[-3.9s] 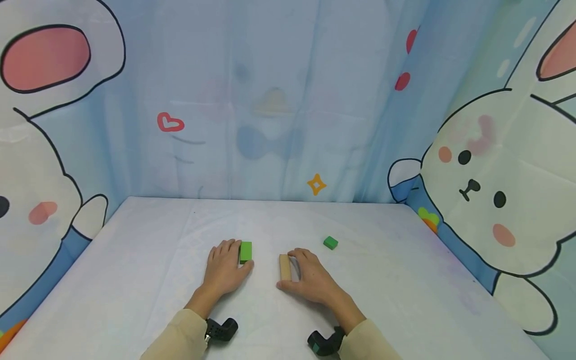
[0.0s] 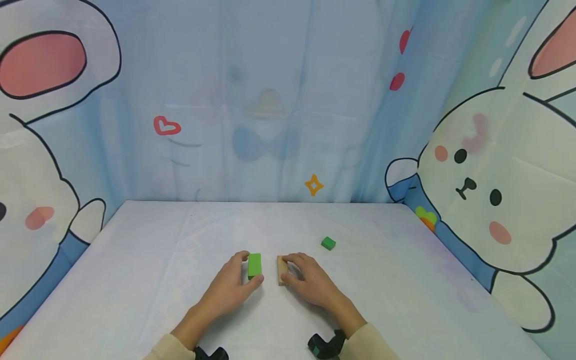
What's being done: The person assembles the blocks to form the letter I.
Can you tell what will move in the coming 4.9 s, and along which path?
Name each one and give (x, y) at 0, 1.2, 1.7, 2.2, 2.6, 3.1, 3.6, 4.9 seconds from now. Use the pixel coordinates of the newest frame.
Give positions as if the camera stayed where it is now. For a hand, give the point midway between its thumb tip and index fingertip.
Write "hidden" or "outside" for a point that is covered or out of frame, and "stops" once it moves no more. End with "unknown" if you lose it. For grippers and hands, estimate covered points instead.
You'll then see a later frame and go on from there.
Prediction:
light green rectangular block: (255, 265) (264, 276) (270, 282) (274, 288) (278, 291) (282, 293) stops
left hand: (272, 261) (282, 270) (287, 277) (291, 282) (294, 285) (299, 289) (301, 290) (302, 292)

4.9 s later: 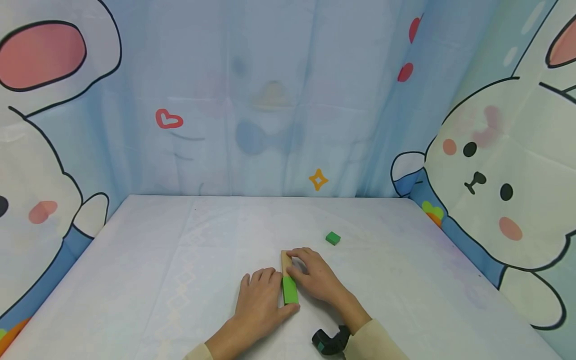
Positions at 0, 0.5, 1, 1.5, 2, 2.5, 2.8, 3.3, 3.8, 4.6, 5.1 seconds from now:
right hand: (303, 257) (303, 257) (304, 256) (304, 256) (308, 255) (330, 244) (338, 240) (340, 238) (346, 236) (350, 236) (351, 237)

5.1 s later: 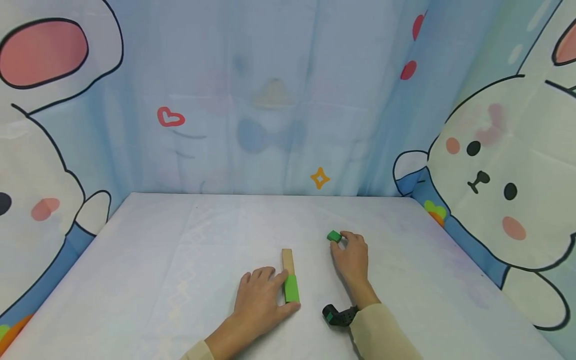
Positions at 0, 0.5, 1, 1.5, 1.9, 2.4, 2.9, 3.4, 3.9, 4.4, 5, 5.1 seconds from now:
small dark green block: (334, 236) (335, 236) (334, 236) (333, 234) (328, 232) (322, 230) (312, 229) (303, 229) (294, 232) (289, 235) (286, 240) (286, 241)
right hand: (353, 236) (355, 236) (354, 236) (353, 235) (349, 232) (342, 230) (332, 228) (323, 227) (314, 229) (309, 232) (305, 236) (305, 236)

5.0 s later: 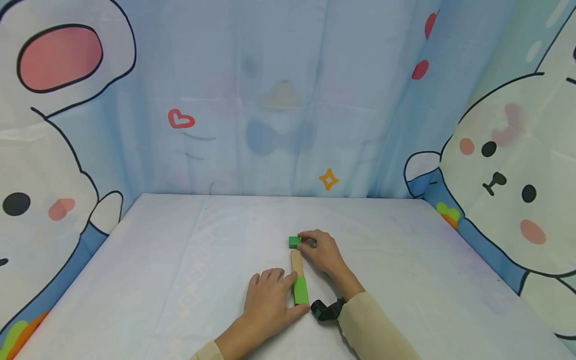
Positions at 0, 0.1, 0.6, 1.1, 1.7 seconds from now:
right hand: (314, 238) (314, 238) (314, 239) (317, 238) (328, 241)

